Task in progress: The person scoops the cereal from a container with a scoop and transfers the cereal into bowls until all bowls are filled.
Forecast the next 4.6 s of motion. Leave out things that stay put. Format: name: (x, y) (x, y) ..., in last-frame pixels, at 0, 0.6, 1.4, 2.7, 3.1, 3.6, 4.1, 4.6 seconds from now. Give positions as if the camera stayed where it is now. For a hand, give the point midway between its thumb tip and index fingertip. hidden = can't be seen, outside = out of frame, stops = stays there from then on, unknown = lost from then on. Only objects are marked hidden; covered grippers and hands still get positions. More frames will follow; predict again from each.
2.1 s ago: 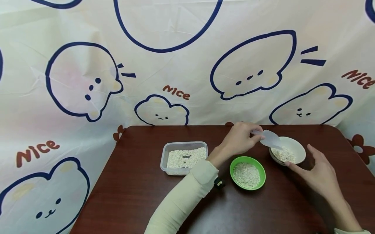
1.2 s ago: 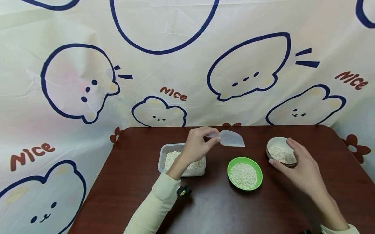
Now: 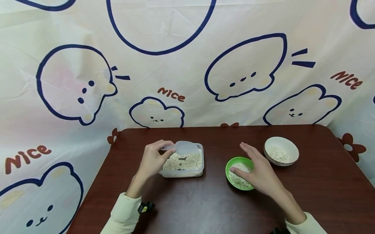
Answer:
translucent plastic scoop: (183, 148) (165, 152) (163, 153) (179, 158) (186, 158) (186, 158) (183, 157) (176, 154)
left hand: (171, 148) (154, 152) (152, 154) (171, 158) (178, 157) (178, 158) (173, 157) (165, 155)
right hand: (232, 157) (221, 160) (200, 162) (195, 161) stops

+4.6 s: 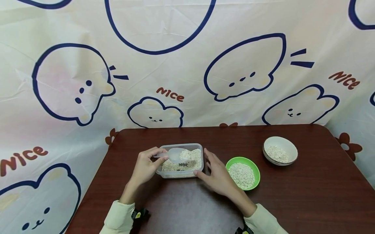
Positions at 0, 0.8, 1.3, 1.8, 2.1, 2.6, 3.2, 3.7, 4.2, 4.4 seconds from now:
translucent plastic scoop: (175, 154) (184, 147) (200, 145) (216, 143) (225, 142) (243, 143) (257, 143) (263, 140) stops
left hand: (165, 156) (171, 149) (187, 146) (203, 143) (212, 142) (230, 143) (245, 141) (253, 137) (256, 138) (259, 137)
right hand: (196, 160) (206, 155) (221, 153) (237, 152) (247, 153) (263, 152) (283, 151) (286, 152) stops

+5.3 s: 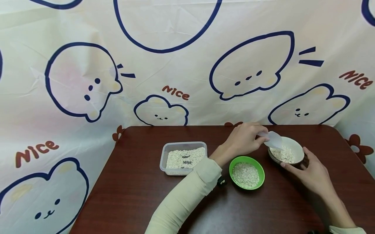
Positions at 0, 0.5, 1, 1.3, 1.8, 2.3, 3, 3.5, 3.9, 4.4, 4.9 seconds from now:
translucent plastic scoop: (272, 139) (259, 136) (231, 135) (220, 137) (199, 141) (182, 145) (170, 148) (168, 150) (171, 153) (182, 154) (191, 154)
left hand: (265, 136) (250, 134) (221, 135) (209, 138) (187, 142) (171, 146) (159, 149) (158, 150) (162, 152) (174, 154) (183, 154)
right hand: (291, 155) (294, 152) (283, 150) (272, 148) (250, 149) (232, 154) (216, 158) (203, 161) (199, 161) (198, 160) (198, 159)

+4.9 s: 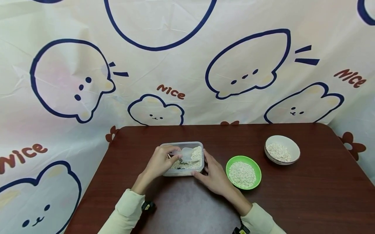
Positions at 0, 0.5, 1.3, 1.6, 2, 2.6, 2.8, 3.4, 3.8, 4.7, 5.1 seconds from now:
translucent plastic scoop: (187, 154) (187, 154) (178, 151) (174, 150) (175, 148) (188, 144) (194, 144) (213, 141) (224, 140) (251, 139) (260, 139)
left hand: (179, 155) (178, 155) (166, 152) (162, 151) (162, 150) (174, 146) (180, 146) (200, 142) (211, 141) (239, 139) (248, 138)
right hand: (194, 159) (194, 159) (197, 157) (197, 157) (199, 156) (206, 154) (211, 153) (233, 150) (244, 150) (271, 149) (284, 150)

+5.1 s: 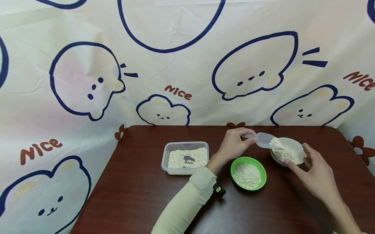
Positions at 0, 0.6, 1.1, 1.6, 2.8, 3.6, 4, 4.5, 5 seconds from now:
translucent plastic scoop: (265, 140) (272, 143) (274, 142) (275, 139) (267, 137) (224, 136) (205, 139) (184, 144) (171, 148)
left hand: (253, 139) (264, 140) (268, 138) (269, 135) (256, 134) (211, 136) (192, 140) (174, 145) (162, 147)
right hand: (290, 152) (294, 155) (293, 156) (293, 156) (297, 153) (281, 151) (261, 149) (240, 152) (218, 156)

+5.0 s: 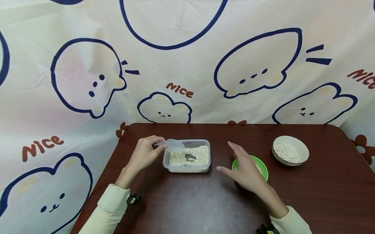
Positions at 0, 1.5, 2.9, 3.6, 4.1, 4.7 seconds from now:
translucent plastic scoop: (173, 146) (190, 148) (187, 147) (186, 142) (199, 139) (216, 138)
left hand: (163, 145) (181, 148) (174, 147) (172, 143) (186, 140) (203, 139)
right hand: (220, 155) (202, 158) (204, 155) (209, 152) (223, 150) (241, 149)

